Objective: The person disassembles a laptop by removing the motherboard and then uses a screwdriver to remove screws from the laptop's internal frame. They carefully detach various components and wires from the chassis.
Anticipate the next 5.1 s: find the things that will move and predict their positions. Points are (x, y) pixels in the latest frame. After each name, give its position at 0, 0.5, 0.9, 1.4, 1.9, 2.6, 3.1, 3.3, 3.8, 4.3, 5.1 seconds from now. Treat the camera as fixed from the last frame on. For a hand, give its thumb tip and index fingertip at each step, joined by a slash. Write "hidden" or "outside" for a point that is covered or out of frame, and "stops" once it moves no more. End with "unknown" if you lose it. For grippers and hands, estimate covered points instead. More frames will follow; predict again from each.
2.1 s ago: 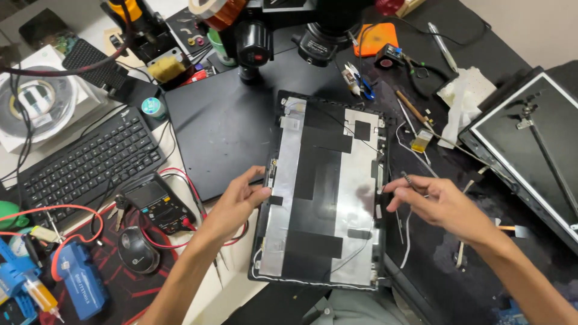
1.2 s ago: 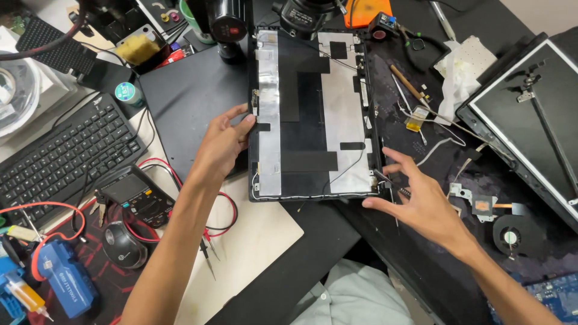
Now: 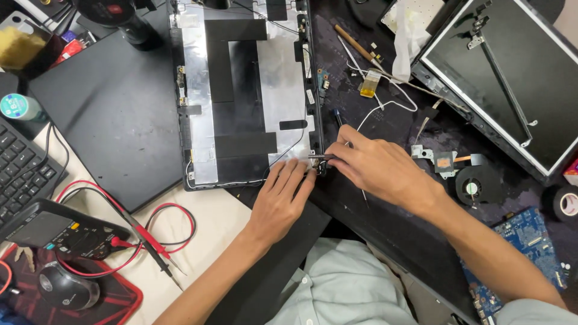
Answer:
metal tweezers: (325, 157) (323, 155) (326, 163) (313, 161) (325, 159) (328, 155) (335, 153) (333, 168) (329, 176) (327, 190) (326, 183)
white antenna wire: (363, 122) (364, 124) (371, 131) (354, 129) (367, 129) (361, 127) (326, 159) stops
left hand: (302, 191)/(309, 169) (304, 188)/(311, 166) (302, 188)/(309, 166) (303, 188)/(311, 168) (298, 185)/(305, 163) (269, 192)/(277, 171) (258, 187)/(268, 169) (258, 186)/(270, 168) (267, 180)/(263, 169) (267, 179)/(262, 172) (235, 186)/(229, 179)
right hand: (334, 167)/(332, 155) (328, 167)/(330, 157) (332, 173)/(332, 160) (322, 171)/(323, 160) (329, 171)/(330, 156) (326, 162)/(322, 148) (323, 159)/(319, 149) (321, 173)/(324, 163) (313, 179)/(317, 171) (311, 185)/(315, 183) (311, 179)/(315, 179)

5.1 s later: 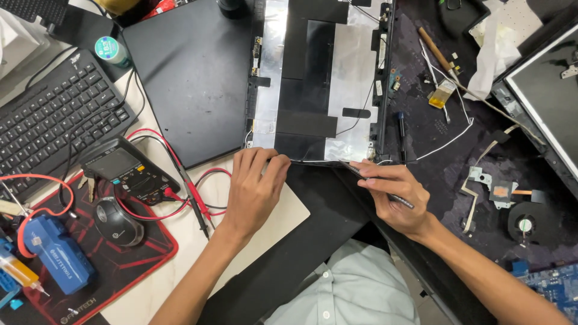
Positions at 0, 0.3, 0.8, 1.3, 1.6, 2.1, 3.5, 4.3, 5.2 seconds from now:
metal tweezers: (379, 186) (379, 185) (376, 183) (374, 175) (373, 173) (375, 162) (346, 179) (348, 178) (344, 154)
white antenna wire: (397, 162) (397, 162) (397, 162) (397, 162) (426, 170) (375, 148) (369, 150) (390, 165) (380, 162)
left hand: (287, 167)/(284, 160) (289, 167)/(288, 158) (316, 159)/(310, 154) (313, 102)/(325, 88) (309, 157)/(303, 129) (277, 171)/(291, 149) (280, 173)/(287, 158) (280, 163)/(273, 147) (264, 160)/(256, 149)
right hand: (363, 179)/(370, 179) (362, 180)/(368, 179) (360, 178)/(365, 176) (363, 175)/(367, 175) (361, 170)/(366, 168) (361, 161)/(367, 159) (330, 175)/(336, 172) (331, 173)/(337, 173) (329, 151)/(337, 148)

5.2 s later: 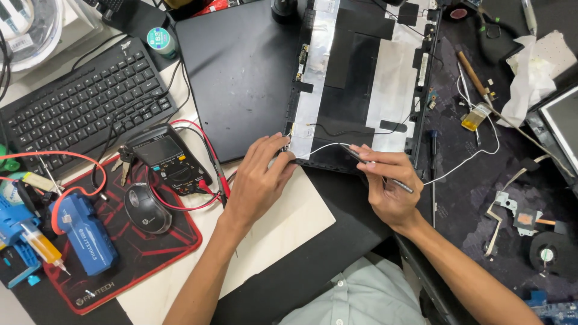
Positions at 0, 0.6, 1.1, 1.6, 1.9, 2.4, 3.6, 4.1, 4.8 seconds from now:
metal tweezers: (377, 169) (379, 180) (357, 206) (356, 147) (362, 135) (371, 126) (393, 166) (528, 133) (379, 221)
white antenna wire: (428, 182) (428, 168) (416, 193) (420, 167) (423, 159) (438, 175) (392, 171) (456, 144) (363, 159)
left hand: (294, 166)/(288, 155) (287, 165)/(281, 154) (287, 167)/(282, 152) (290, 158)/(283, 150) (286, 163)/(282, 154) (276, 158)/(278, 147) (277, 151)/(274, 139) (283, 150)/(277, 140) (280, 155)/(276, 147)
right hand: (362, 164)/(371, 162) (361, 172)/(373, 172) (343, 196)/(351, 201) (339, 144)/(353, 142) (345, 138)/(356, 131) (355, 134)/(357, 123) (390, 179)/(396, 170) (506, 125)/(520, 105) (376, 174)/(365, 163)

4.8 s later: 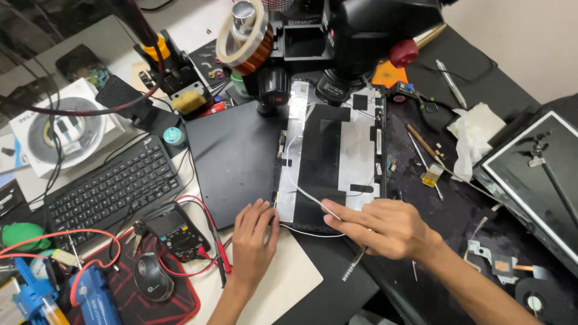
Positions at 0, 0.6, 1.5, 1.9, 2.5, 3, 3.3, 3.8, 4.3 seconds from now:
laptop lid with silver foil lining: (331, 158) (331, 158) (333, 160) (341, 167) (377, 201) (446, 223) (536, 230) (508, 232) outside
metal tweezers: (355, 262) (387, 159) (400, 186) (407, 187) (449, 200) (532, 216) outside outside outside
white antenna wire: (325, 208) (379, 174) outside stops
long metal hinge bracket: (558, 191) (558, 191) (558, 191) (558, 191) (558, 191) (558, 191) (558, 191) (558, 191) outside
left hand: (275, 217)/(272, 210) (274, 216)/(272, 207) (279, 196)/(276, 181) (277, 190)/(281, 175) (309, 206)/(316, 197) (388, 241)/(387, 218) (458, 254)/(452, 231) (437, 257)/(431, 236) (508, 230)/(491, 213)
right hand: (349, 223)/(334, 213) (377, 163)/(378, 144) (383, 187)/(389, 181) (385, 189)/(397, 180) (427, 215)/(437, 200) (510, 225)/(520, 210) outside (575, 186)/outside unknown

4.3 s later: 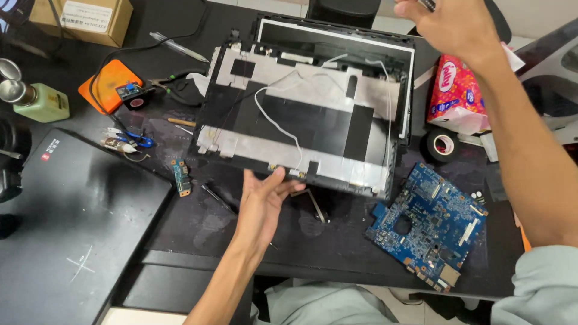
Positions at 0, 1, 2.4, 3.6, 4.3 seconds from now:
laptop lid with silver foil lining: (303, 122) (332, 91) (328, 98) stops
metal tweezers: (325, 75) (351, 74) (310, 130) stops
long metal hinge bracket: (324, 94) (359, 95) (349, 94) stops
thin black screwdriver: (226, 204) (226, 204) (262, 183) (264, 205) (264, 205)
blue motherboard: (428, 227) (428, 227) (428, 227) (375, 228) (155, 252)
left hand: (281, 172)/(269, 161) (318, 136)/(318, 155) (260, 223)/(261, 202) (310, 247)/(303, 230) (76, 280)/(57, 271)

